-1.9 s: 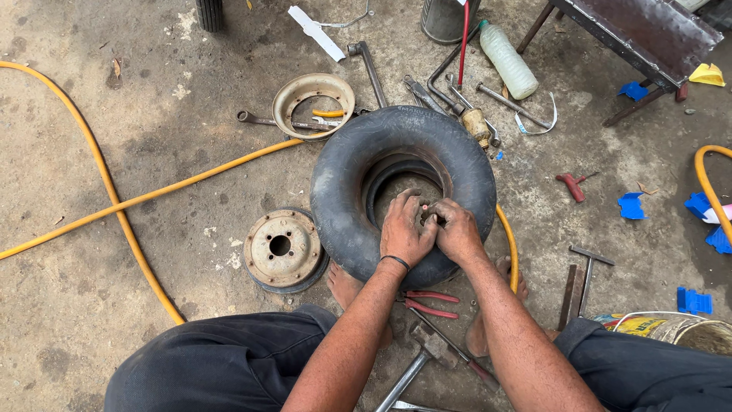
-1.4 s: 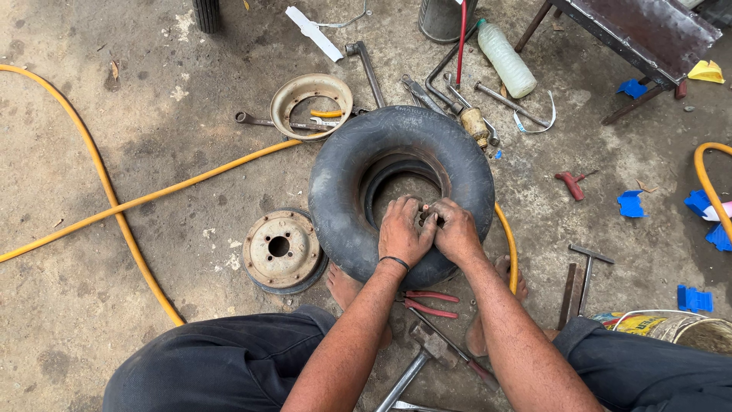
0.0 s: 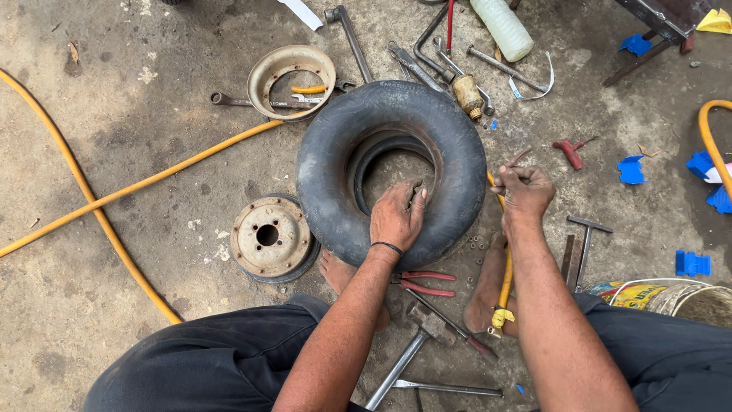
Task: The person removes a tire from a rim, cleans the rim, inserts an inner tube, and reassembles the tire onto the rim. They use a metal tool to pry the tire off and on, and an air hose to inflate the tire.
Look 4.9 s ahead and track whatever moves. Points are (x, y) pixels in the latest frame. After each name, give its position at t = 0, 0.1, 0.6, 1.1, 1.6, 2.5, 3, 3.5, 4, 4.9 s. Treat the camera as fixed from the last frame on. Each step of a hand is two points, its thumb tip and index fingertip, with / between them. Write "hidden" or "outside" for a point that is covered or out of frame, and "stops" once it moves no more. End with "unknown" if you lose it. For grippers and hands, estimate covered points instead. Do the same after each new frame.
black rubber inner tube: (391, 174) (391, 175) (387, 170) (388, 170) (391, 168) (404, 188) (405, 189) stops
left hand: (423, 192)/(418, 182) (423, 194)/(419, 186) (418, 193)/(413, 191) (423, 195)/(418, 193) (295, 102)/(300, 108) (285, 182)/(289, 154) (270, 184)/(266, 162) (276, 186)/(273, 160) (272, 184)/(270, 158) (280, 161)/(269, 137)
right hand: (503, 167)/(512, 170) (507, 200)/(508, 200) (477, 250)/(481, 246) (498, 192)/(502, 191) (337, 226)/(362, 202) (345, 231)/(380, 213) (341, 228)/(380, 220) (344, 228)/(380, 222) (346, 226)/(383, 223) (350, 219)/(382, 222)

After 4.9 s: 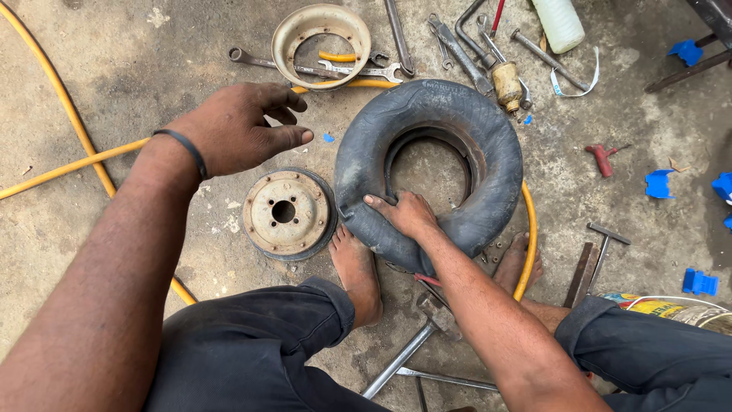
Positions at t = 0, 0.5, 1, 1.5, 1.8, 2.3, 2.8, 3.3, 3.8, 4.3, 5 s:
black rubber inner tube: (429, 175) (421, 201) (488, 187) (477, 196) (482, 193) (487, 211) (484, 219) (480, 226) (478, 223) (468, 203) (457, 205)
small dusty tire: (429, 177) (429, 177) (429, 177) (429, 177) (429, 177) (429, 177) (429, 177) (429, 177) (429, 177) (436, 226) (449, 228)
left hand: (311, 137)/(298, 108) (307, 136)/(293, 106) (295, 122)/(282, 92) (296, 130)/(285, 102) (301, 123)/(287, 97) (312, 125)/(301, 93) (316, 124)/(306, 92) (312, 131)/(302, 100) (320, 135)/(310, 101) (320, 134)/(308, 103) (324, 136)/(316, 103)
right hand: (365, 201)/(394, 207) (370, 211)/(390, 219) (412, 212)/(419, 202) (407, 255)/(402, 229) (404, 253)/(405, 240) (413, 240)/(409, 229) (395, 253)/(396, 235) (395, 250)/(397, 253) (402, 216)/(405, 219) (368, 237)/(384, 238) (420, 258)/(428, 258)

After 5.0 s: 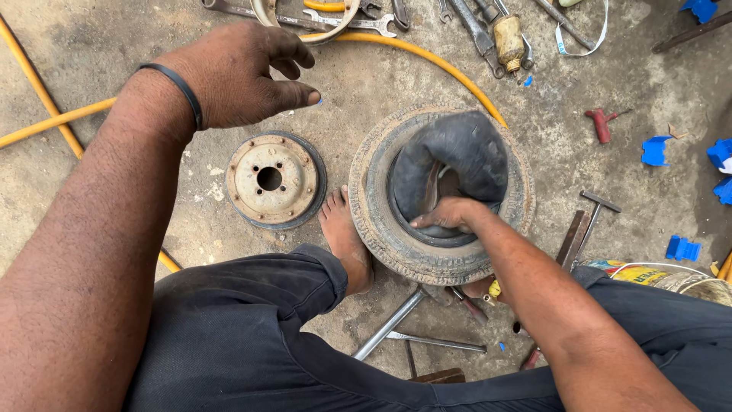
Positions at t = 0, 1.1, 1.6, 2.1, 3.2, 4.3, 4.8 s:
black rubber inner tube: (450, 172) (441, 175) (448, 169) (440, 172) (428, 178) (424, 179) (434, 174)
left hand: (309, 95)/(300, 58) (302, 100)/(289, 62) (309, 100)/(300, 62) (311, 100)/(301, 65) (299, 108)/(291, 73) (300, 113)/(289, 79) (290, 114)/(278, 78)
right hand: (411, 226)/(419, 225) (398, 213)/(414, 199) (423, 166)/(436, 178) (372, 195)/(393, 201) (415, 171)/(435, 153) (418, 190)/(448, 150) (408, 162)/(404, 166)

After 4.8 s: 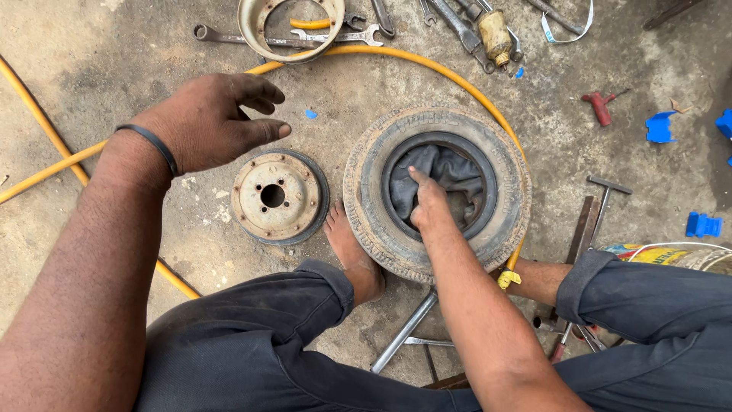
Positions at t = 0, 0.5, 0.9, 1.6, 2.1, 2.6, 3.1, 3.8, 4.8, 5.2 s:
black rubber inner tube: (437, 175) (439, 180) (440, 179) (383, 154) (390, 163) (397, 162) (393, 152) (413, 145) (409, 147) (414, 149)
small dusty tire: (437, 193) (437, 193) (437, 193) (400, 170) (407, 168) (408, 169) (406, 164) (405, 168) (406, 161) (409, 159)
yellow air hose: (343, 49) (343, 49) (343, 49) (343, 49) (343, 49) (343, 49) (343, 49) (266, 90) (266, 78) (282, 73)
left hand: (285, 131)/(271, 98) (310, 133)/(301, 96) (318, 134)/(305, 98) (317, 130)/(309, 96) (308, 140)/(298, 107) (307, 137)/(297, 100) (288, 138)/(275, 105) (366, 173)/(369, 169) (402, 184)/(402, 182) (405, 189)/(411, 189)
right hand: (409, 166)/(406, 171) (402, 167)/(407, 163) (406, 165)/(397, 162) (373, 219)/(398, 207) (380, 206)/(389, 193) (369, 185)/(370, 180) (448, 211)/(449, 197) (500, 283)/(489, 260) (458, 304)/(447, 295) (449, 225)/(448, 215)

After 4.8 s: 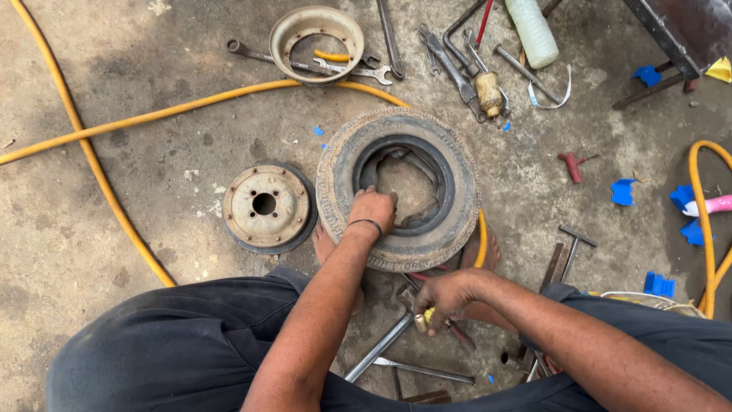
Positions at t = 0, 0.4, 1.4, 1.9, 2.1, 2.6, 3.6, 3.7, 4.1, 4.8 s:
yellow air hose: (292, 82) (303, 84) (316, 82) (318, 82) (318, 81) (319, 81) stops
left hand: (391, 211)/(392, 209) (394, 216)/(399, 216) (386, 215)/(400, 189) (388, 217)/(397, 201) (388, 221)/(394, 203) (391, 221)/(395, 202) (390, 221)/(392, 206) stops
right hand: (431, 333)/(421, 324) (431, 254)/(431, 245) (400, 214)/(405, 198) (398, 219)/(403, 203) (397, 219)/(402, 205) (396, 220)/(401, 205) (394, 221)/(400, 210) (395, 220)/(400, 208) (393, 221)/(398, 207) (452, 236)/(451, 252)

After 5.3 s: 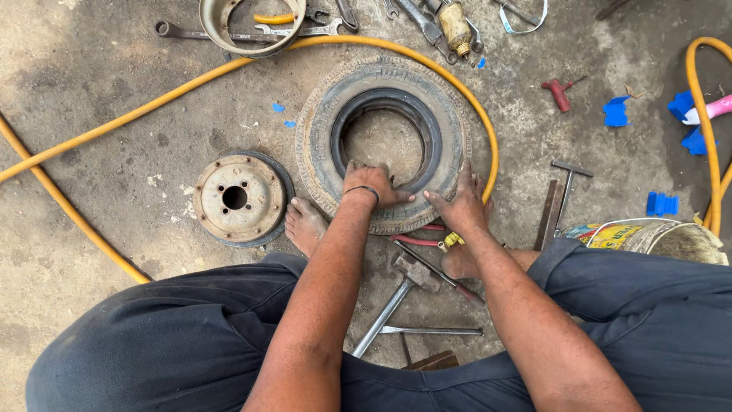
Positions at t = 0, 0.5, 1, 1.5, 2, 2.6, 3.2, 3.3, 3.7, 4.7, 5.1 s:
small dusty tire: (383, 144) (380, 147) (383, 154) (377, 159) (379, 148) stops
beige ring-shaped rim half: (253, 19) (253, 19) (253, 19) hidden hidden (422, 174) (404, 184) (404, 183) (399, 156) (391, 131) (388, 116)
left hand: (411, 200)/(380, 171) (400, 230)/(372, 198) (396, 231)/(374, 207) unknown
right hand: (427, 195)/(473, 160) (420, 197)/(470, 152) (427, 176)/(474, 162) (423, 191)/(474, 177) (423, 176)/(468, 162) (442, 150)/(428, 122) (438, 171)/(433, 141) (436, 169)/(432, 142) (430, 155)/(433, 148) (427, 157)/(445, 141) (422, 154)/(445, 144)

